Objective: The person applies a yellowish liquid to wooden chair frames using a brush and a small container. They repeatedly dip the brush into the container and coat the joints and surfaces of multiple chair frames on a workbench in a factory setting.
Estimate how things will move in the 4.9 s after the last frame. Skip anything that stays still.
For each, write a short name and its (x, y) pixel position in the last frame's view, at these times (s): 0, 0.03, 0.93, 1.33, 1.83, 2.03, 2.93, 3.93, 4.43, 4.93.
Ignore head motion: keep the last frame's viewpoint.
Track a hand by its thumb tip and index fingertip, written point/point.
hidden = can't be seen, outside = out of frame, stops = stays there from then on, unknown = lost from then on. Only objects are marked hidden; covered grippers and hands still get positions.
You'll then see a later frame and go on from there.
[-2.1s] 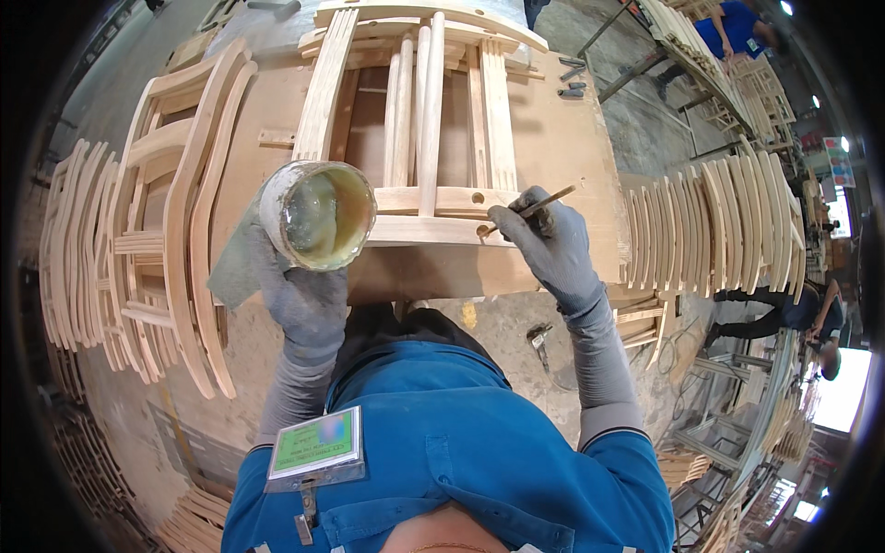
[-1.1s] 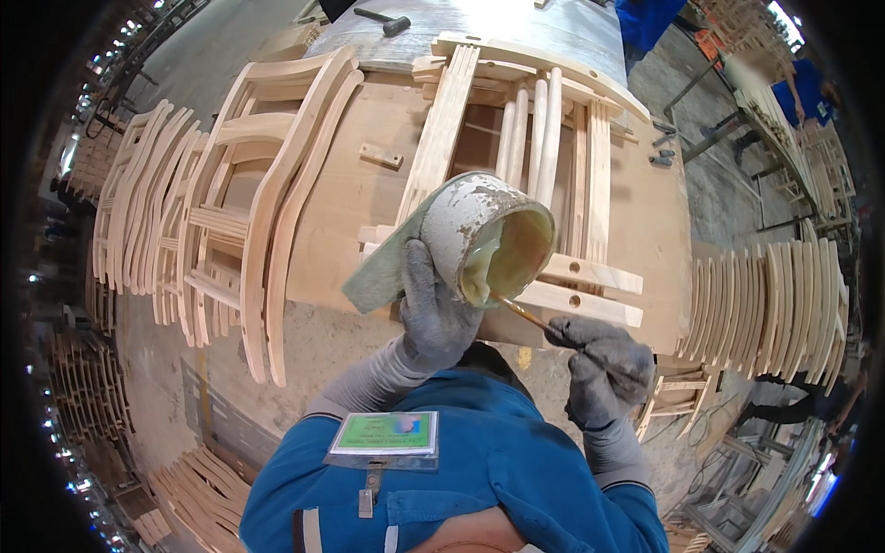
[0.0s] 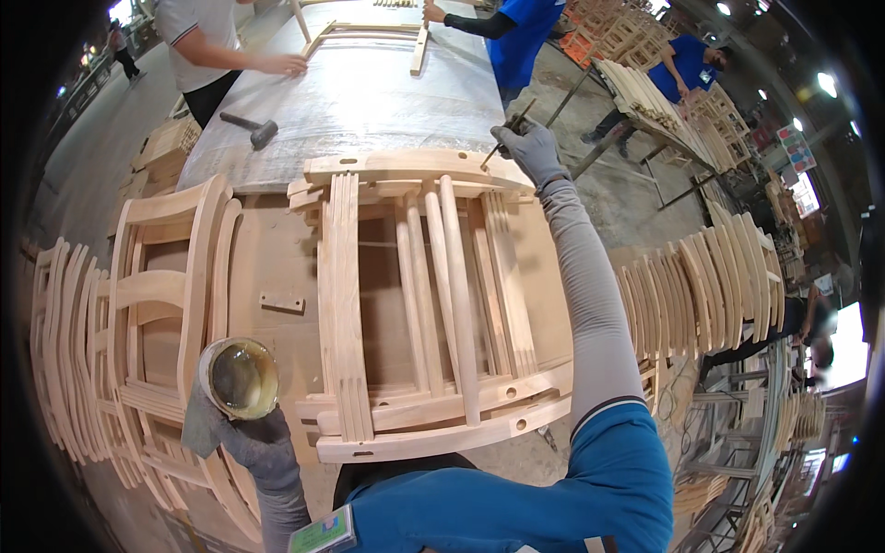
white paint-chipped glue cup: (239, 377) (239, 377) (240, 407) (358, 435) (440, 436) (460, 452) (302, 408) (196, 344) stops
thin glue brush: (507, 134) (511, 133) (549, 156) (630, 432) (615, 511) (618, 518) (431, 524) (395, 121) (370, 115) (380, 112)
grey-green sandpaper sheet: (198, 426) (197, 424) (215, 459) (306, 492) (365, 500) (372, 511) (248, 469) (171, 388) (172, 383) (170, 389)
left hand: (214, 408)/(211, 370) (215, 407)/(211, 368) (226, 443)/(225, 397) (338, 486)/(314, 434) (402, 499)/(386, 460) (392, 512)/(379, 470) (258, 465)/(252, 418) (175, 378)/(179, 353) stops
right hand: (496, 128)/(503, 134) (498, 128)/(506, 134) (532, 152)/(533, 143) (607, 452)/(615, 430) (581, 525)/(600, 517) (588, 525)/(604, 522) (439, 533)/(453, 528) (381, 107)/(391, 114) (355, 116)/(372, 118) (363, 113)/(378, 118)

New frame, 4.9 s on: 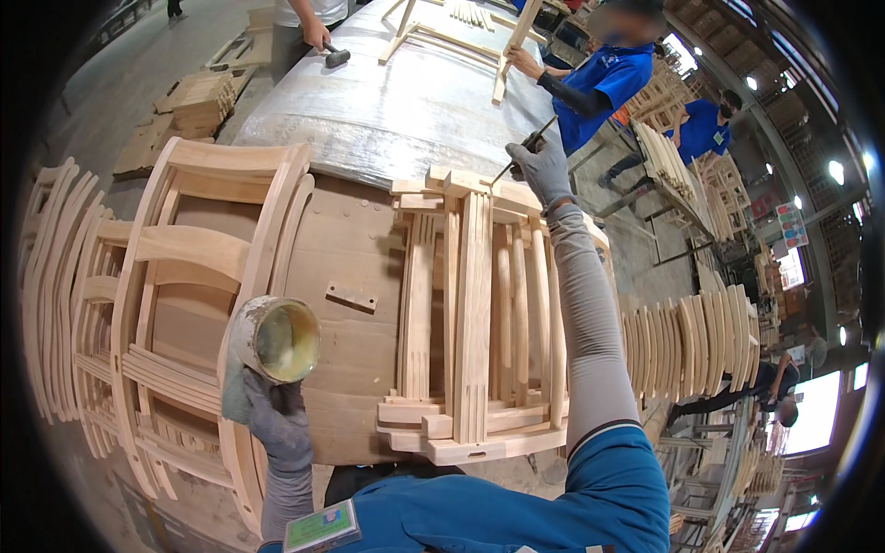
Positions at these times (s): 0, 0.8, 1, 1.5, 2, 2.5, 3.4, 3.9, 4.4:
white paint-chipped glue cup: (277, 339) (358, 318) (433, 371) (525, 468) (546, 519) (405, 457) (342, 447) (360, 454) (368, 455)
thin glue brush: (523, 151) (539, 285) (588, 421) (638, 515) outside (548, 512) (543, 453) (514, 463) (532, 465)
grey-green sandpaper sheet: (235, 387) (285, 366) (343, 417) (438, 523) outside (329, 510) (279, 492) (292, 498) (300, 492)
left hand: (246, 378)/(252, 349) (301, 358)/(312, 325) (361, 412)/(371, 366) (437, 525)/(462, 485) outside/(482, 535) (345, 513)/(347, 472) (295, 488)/(297, 450) (308, 499)/(308, 456) (320, 490)/(325, 449)
right hand: (510, 147)/(517, 154) (569, 269)/(561, 263) (560, 422)/(577, 412) (622, 521)/(640, 514) outside (562, 525)/(570, 510) (535, 452)/(537, 448) (497, 465)/(510, 463) (520, 468)/(528, 463)

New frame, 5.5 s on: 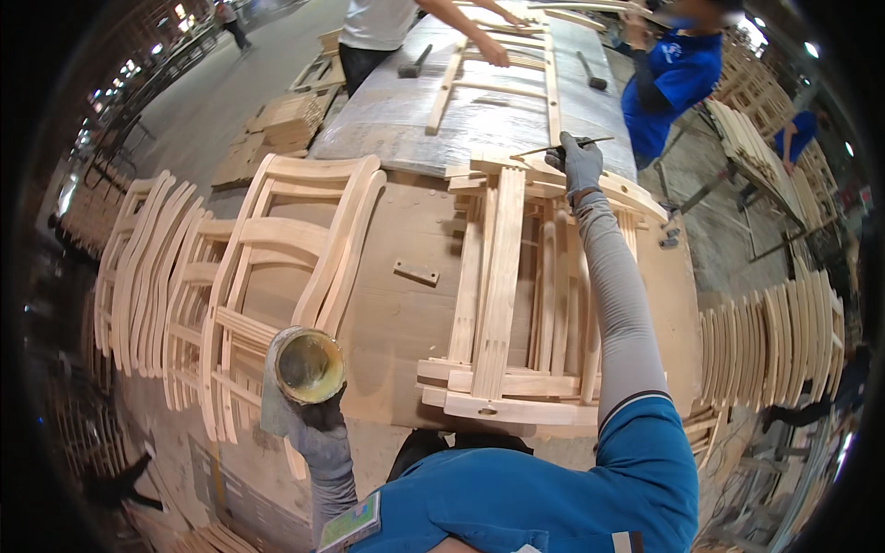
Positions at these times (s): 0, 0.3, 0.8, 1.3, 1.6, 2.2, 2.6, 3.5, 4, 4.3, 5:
white paint-chipped glue cup: (306, 365) (293, 416) (284, 516) outside outside hidden hidden hidden hidden hidden hidden
thin glue brush: (563, 147) (568, 152) (458, 266) outside outside hidden hidden hidden hidden hidden hidden
grey-green sandpaper sheet: (274, 406) (276, 463) outside outside outside hidden hidden hidden hidden hidden hidden
left hand: (285, 400)/(284, 367) (298, 446)/(280, 421) outside/(275, 532) outside outside unknown
right hand: (563, 132)/(563, 140) (569, 141)/(568, 148) (468, 266)/(457, 253) outside outside unknown

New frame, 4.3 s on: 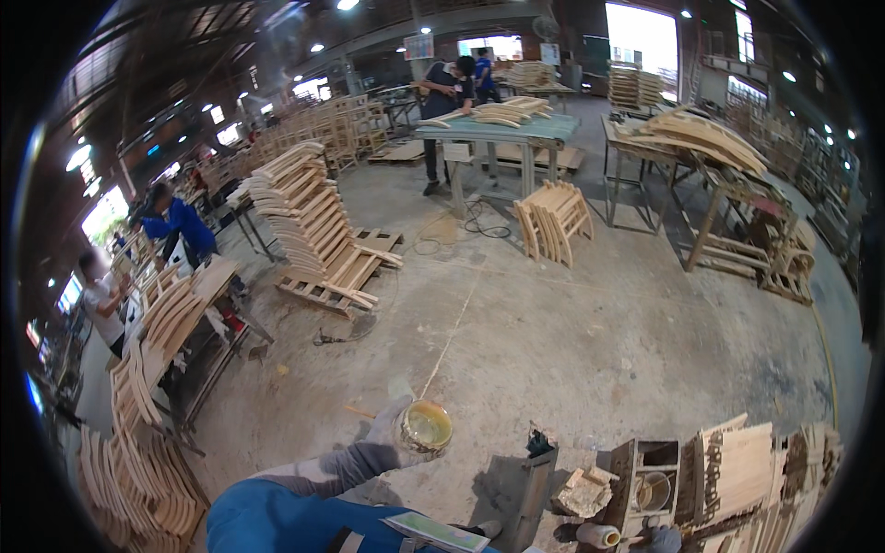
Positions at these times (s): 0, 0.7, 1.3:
white paint-chipped glue cup: (425, 427) (280, 376) (221, 366)
thin glue brush: (365, 413) (253, 382) (183, 352)
grey-green sandpaper sheet: (400, 394) (262, 342) (194, 331)
flat wooden stirring stick: hidden (346, 462) (220, 407)
left hand: (416, 394)/(446, 403) (273, 379)/(295, 358) (201, 344)/(222, 341)
right hand: (658, 537)/(659, 537) (358, 479)/(341, 465) (228, 415)/(212, 398)

